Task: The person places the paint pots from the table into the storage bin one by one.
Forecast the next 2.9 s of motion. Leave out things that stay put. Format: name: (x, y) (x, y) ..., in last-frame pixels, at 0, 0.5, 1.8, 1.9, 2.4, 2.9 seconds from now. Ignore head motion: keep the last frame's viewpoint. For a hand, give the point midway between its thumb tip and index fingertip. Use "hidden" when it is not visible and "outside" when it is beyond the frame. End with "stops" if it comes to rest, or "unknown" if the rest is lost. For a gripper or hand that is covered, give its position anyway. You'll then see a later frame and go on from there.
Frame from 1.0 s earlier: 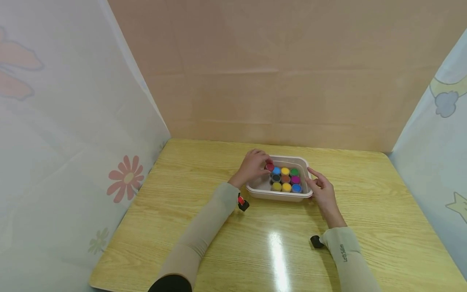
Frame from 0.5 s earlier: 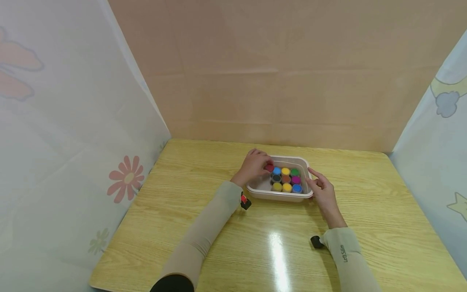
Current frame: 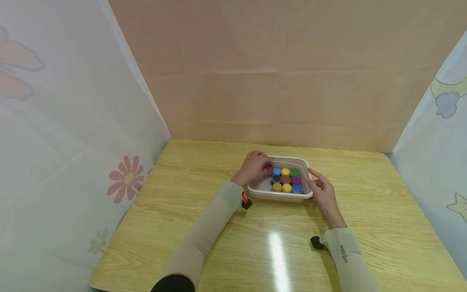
left hand: (275, 169) (275, 170) (275, 169) (275, 168) (259, 166) (255, 170)

